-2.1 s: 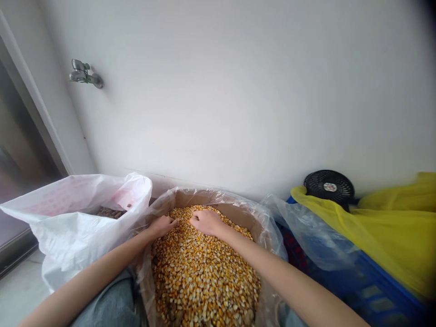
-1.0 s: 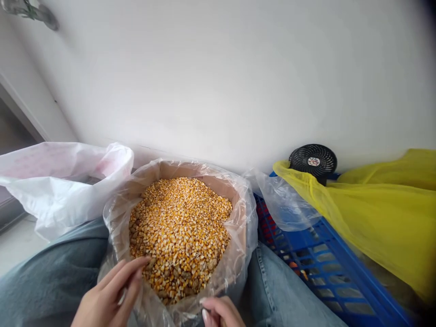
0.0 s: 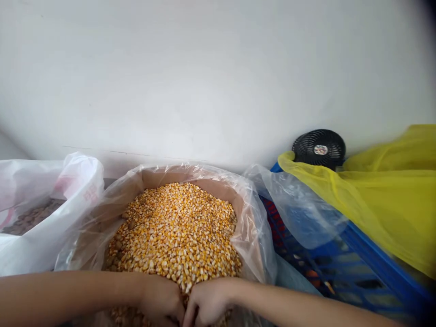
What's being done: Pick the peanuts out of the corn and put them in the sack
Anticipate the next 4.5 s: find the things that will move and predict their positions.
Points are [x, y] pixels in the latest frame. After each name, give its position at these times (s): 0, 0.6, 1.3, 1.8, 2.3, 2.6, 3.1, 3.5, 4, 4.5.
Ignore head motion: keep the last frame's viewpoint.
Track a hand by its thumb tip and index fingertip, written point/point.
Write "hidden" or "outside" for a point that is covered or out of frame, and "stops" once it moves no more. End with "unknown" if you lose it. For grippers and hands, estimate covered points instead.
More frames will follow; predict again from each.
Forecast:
handful of peanuts: hidden hidden hidden [207, 218] [208, 217] [207, 223] [202, 229] [203, 231] [200, 239] [199, 239]
handful of peanuts: hidden hidden hidden hidden [146, 210] [140, 207] [143, 207] [145, 206] [159, 240] [161, 234]
left hand: outside [185, 210]/[176, 214] [161, 219]/[164, 215] [162, 208]/[160, 211] [153, 197]/[152, 203] [150, 196]/[151, 196] [154, 194]/[150, 200] [153, 197]/[149, 201] [177, 236]/[179, 241] [169, 282]/[175, 283]
right hand: [194, 325]/outside [198, 208]/[189, 207] [197, 223]/[195, 220] [200, 208]/[203, 216] [202, 201]/[206, 213] [196, 209]/[203, 221] [192, 220]/[194, 227] [191, 220]/[195, 230] [186, 228]/[199, 241] [184, 277]/[182, 265]

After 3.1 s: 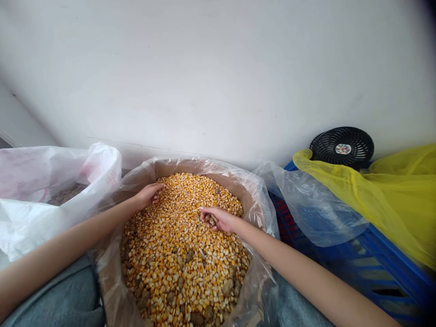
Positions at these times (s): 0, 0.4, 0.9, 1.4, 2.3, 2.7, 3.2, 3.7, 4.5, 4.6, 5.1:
handful of peanuts: [211, 220] [211, 222] [208, 229] [207, 228] [206, 227] [207, 230] hidden hidden [200, 230] [202, 229] [204, 230]
handful of peanuts: [156, 195] [158, 194] [170, 225] [171, 219] [174, 210] [172, 226] hidden hidden [173, 225] [175, 220] [176, 219]
left hand: [166, 185]/[162, 190] [165, 186]/[161, 190] [187, 223]/[189, 228] [177, 264]/[183, 266] [182, 200]/[180, 210] [186, 222]/[192, 220] [178, 248]/[178, 248] [175, 251]/[175, 250] [185, 219]/[184, 228] [183, 214]/[181, 224] [186, 210]/[184, 218]
right hand: [201, 211]/[202, 218] [200, 211]/[204, 220] [195, 217]/[207, 231] [191, 262]/[190, 251] [198, 213]/[202, 226] [197, 216]/[201, 227] [193, 250]/[193, 249] [191, 250]/[191, 249] [193, 219]/[192, 224] stops

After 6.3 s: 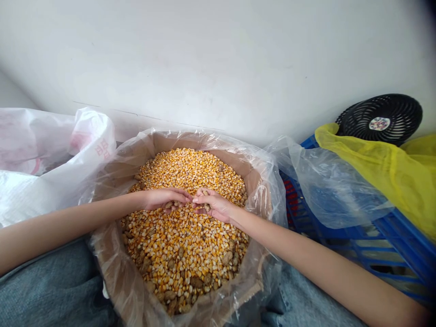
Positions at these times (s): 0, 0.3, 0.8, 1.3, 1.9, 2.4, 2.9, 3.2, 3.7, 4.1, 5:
handful of peanuts: [204, 206] [209, 202] hidden hidden hidden hidden [220, 195] [220, 191] [217, 199] hidden hidden
handful of peanuts: [172, 205] [171, 205] hidden hidden hidden hidden [179, 198] [173, 187] [173, 195] hidden hidden
left hand: [190, 202]/[193, 202] [189, 202]/[192, 202] [188, 206]/[188, 209] [185, 225]/[190, 228] [184, 235]/[183, 235] [179, 257]/[184, 258] [188, 194]/[185, 199] [182, 175]/[175, 186] [187, 189]/[192, 189] [166, 216]/[166, 219] unknown
right hand: [196, 201]/[203, 199] [200, 186]/[205, 197] [205, 208]/[201, 210] [216, 218]/[216, 217] [216, 222]/[215, 219] [213, 222]/[212, 219] [210, 186]/[208, 194] [213, 178]/[216, 187] [206, 187]/[203, 192] [204, 198]/[201, 198] [203, 200]/[200, 198]

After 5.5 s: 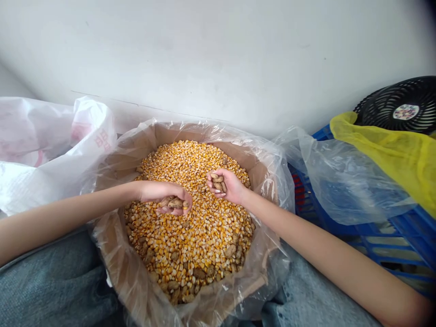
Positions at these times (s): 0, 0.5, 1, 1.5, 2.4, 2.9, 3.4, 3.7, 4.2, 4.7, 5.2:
handful of peanuts: [219, 183] [217, 189] [216, 189] [217, 212] [218, 211] [218, 211] [219, 208] [214, 204] stops
handful of peanuts: [174, 204] [177, 198] [176, 190] [174, 205] [179, 207] [182, 208] [180, 196] [181, 195] [180, 194] stops
left hand: [187, 200]/[186, 215] [193, 192]/[190, 202] [190, 182]/[188, 191] [193, 204]/[193, 209] [175, 260]/[173, 255] [195, 203]/[194, 213] [194, 184]/[185, 196] [190, 188]/[189, 193] [179, 215]/[176, 214] [182, 216]/[180, 219] [187, 184]/[187, 191]
right hand: [214, 174]/[212, 179] [209, 178]/[210, 185] [209, 178]/[208, 185] [200, 209]/[199, 216] [211, 265]/[212, 271] [207, 206]/[206, 213] [211, 195]/[210, 204] [212, 190]/[205, 201] [205, 192]/[202, 201] [204, 191]/[210, 202] [203, 192]/[208, 201]

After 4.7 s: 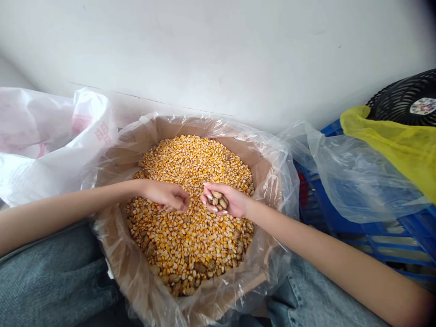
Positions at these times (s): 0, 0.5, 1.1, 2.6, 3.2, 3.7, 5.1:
handful of peanuts: [217, 201] [217, 201] [217, 201] [214, 201] [194, 159] hidden hidden
handful of peanuts: [181, 188] [180, 187] [183, 199] hidden hidden hidden hidden
left hand: [184, 211]/[181, 214] [189, 179]/[188, 186] [190, 207]/[189, 208] [90, 123]/[70, 108] [184, 197]/[187, 186] [184, 204]/[187, 196] [165, 150]/[168, 148]
right hand: [206, 186]/[212, 197] [205, 187]/[210, 197] [205, 188]/[209, 198] [202, 188]/[207, 197] [191, 145]/[182, 148] [134, 92]/[124, 108] [227, 161]/[226, 156]

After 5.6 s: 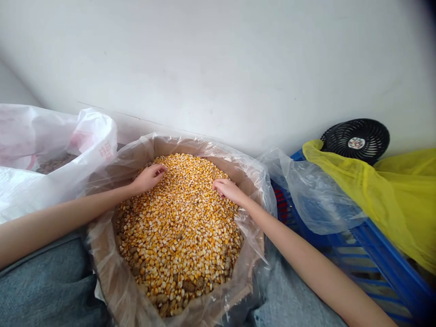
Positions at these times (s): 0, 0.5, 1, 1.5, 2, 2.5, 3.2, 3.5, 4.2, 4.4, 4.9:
left hand: [164, 173]/[167, 172] [172, 191]/[177, 191] [151, 269]/[154, 269] [154, 315]/[169, 306] [183, 217]/[185, 209] [225, 294]/[230, 287] [233, 300]/[236, 289] [218, 266]/[226, 258] [208, 269]/[221, 256] [196, 240]/[209, 227] [225, 277]/[235, 269]
right hand: [215, 185]/[213, 191] [189, 232]/[182, 226] [192, 294]/[185, 285] [186, 315]/[173, 321] [197, 209]/[194, 208] [212, 193]/[206, 194] [214, 192]/[211, 195] [213, 193]/[210, 195] [213, 195]/[210, 198] stops

